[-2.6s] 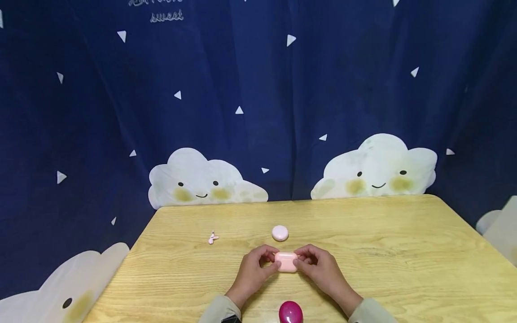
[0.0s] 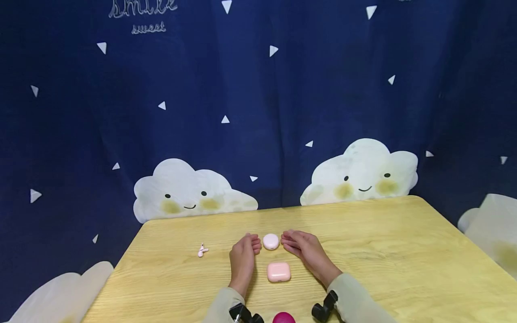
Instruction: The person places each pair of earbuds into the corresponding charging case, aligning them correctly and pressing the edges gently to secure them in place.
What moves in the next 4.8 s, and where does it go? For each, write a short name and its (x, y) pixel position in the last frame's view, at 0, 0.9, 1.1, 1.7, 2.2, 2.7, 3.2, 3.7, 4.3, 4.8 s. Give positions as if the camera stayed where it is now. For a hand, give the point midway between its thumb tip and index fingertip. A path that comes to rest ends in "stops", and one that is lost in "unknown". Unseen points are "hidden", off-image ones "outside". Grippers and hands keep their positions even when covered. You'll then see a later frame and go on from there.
left hand: (256, 235) (264, 236) (269, 235) (272, 234) (271, 231) (275, 235) (275, 234) (274, 233) stops

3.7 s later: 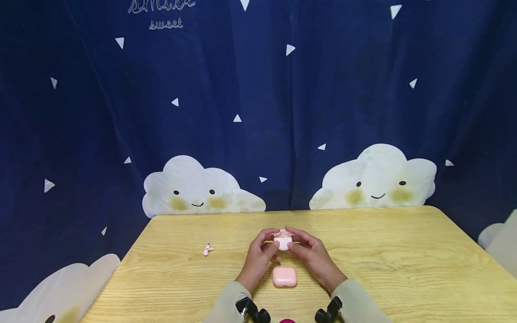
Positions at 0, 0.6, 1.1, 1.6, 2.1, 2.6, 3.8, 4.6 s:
pale pink earbud: (206, 251) (206, 251) (206, 251) (206, 251) (206, 251) (207, 246) (208, 238) (245, 224)
left hand: (282, 236) (281, 235) (279, 233) (244, 223) (208, 241) (207, 251) (216, 242) (249, 224)

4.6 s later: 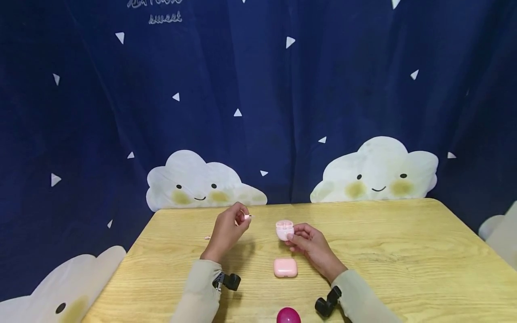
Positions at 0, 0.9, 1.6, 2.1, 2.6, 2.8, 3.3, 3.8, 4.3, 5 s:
pale pink earbud: (246, 217) (271, 221) (277, 226) (278, 228) (278, 228) (279, 230) (280, 228) stops
left hand: (250, 218) (274, 221) (281, 225) (282, 227) (281, 227) (280, 226) (268, 218) (227, 216) (216, 234) (215, 239)

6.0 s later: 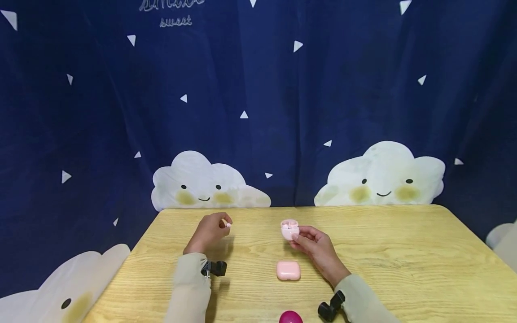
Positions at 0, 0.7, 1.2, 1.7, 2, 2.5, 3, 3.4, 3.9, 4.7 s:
pale pink earbud: (227, 223) (261, 219) (272, 219) (282, 222) stops
left hand: (233, 226) (265, 221) (276, 220) (286, 224) stops

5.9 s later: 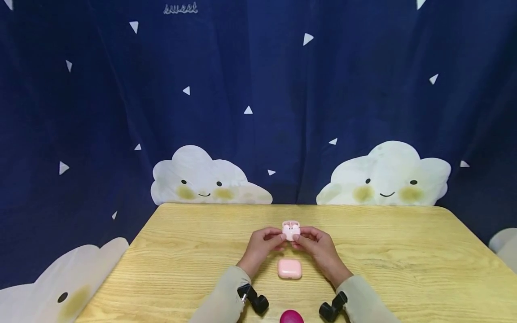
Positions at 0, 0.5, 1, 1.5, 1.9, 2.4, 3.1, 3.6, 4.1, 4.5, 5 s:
left hand: (287, 234) (285, 233) (285, 234) (284, 230) (285, 230) (285, 231) (283, 230) stops

